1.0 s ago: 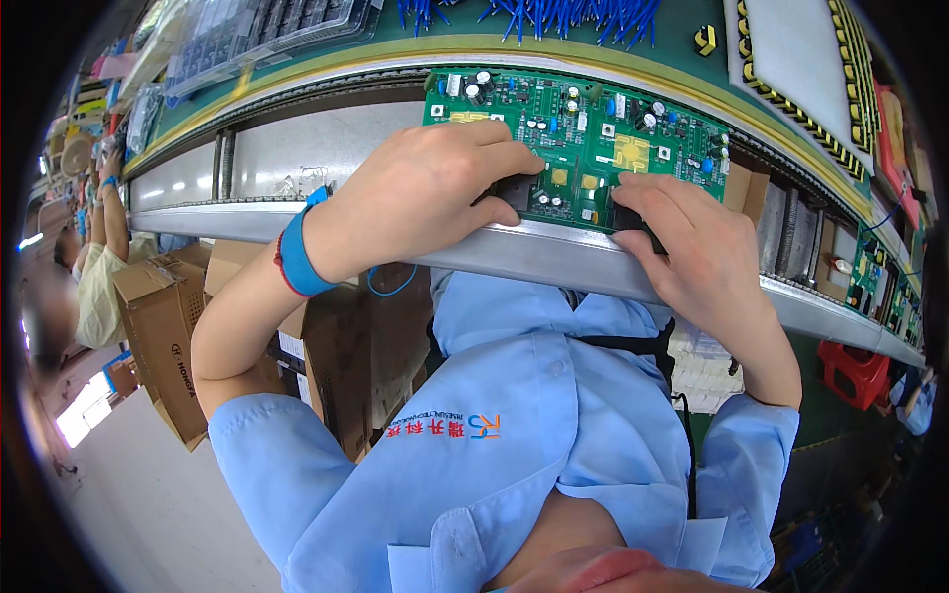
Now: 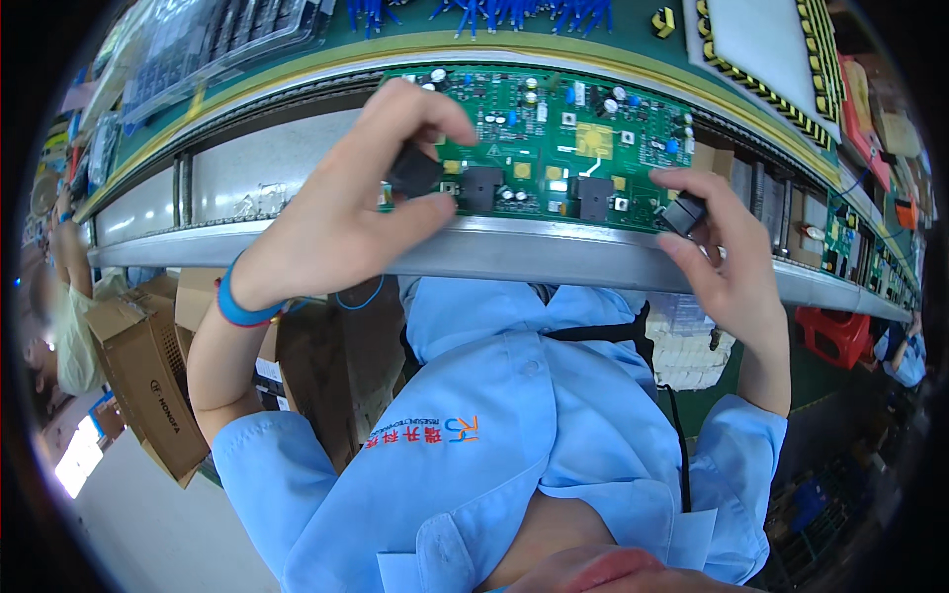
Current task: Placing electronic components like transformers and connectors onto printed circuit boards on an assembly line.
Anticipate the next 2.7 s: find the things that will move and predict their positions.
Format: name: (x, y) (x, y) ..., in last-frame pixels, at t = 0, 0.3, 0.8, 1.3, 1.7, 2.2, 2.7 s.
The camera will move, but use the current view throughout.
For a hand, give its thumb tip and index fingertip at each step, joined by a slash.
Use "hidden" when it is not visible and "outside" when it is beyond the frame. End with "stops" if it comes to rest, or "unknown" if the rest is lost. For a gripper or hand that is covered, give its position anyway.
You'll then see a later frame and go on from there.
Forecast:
black box relay: (414, 170) (387, 151) (393, 166) (421, 194) (418, 179) stops
black box relay: (682, 213) (656, 209) stops
left hand: (440, 218)/(467, 139) (415, 187)/(425, 98) (386, 198)/(403, 123) (404, 217)/(429, 161) (408, 71)/(448, 35) outside outside
right hand: (666, 249)/(667, 188) (663, 239)/(649, 172) (661, 236)/(650, 177) (689, 146)/(684, 94) (708, 143)/(704, 96) (797, 72)/(800, 44) unknown

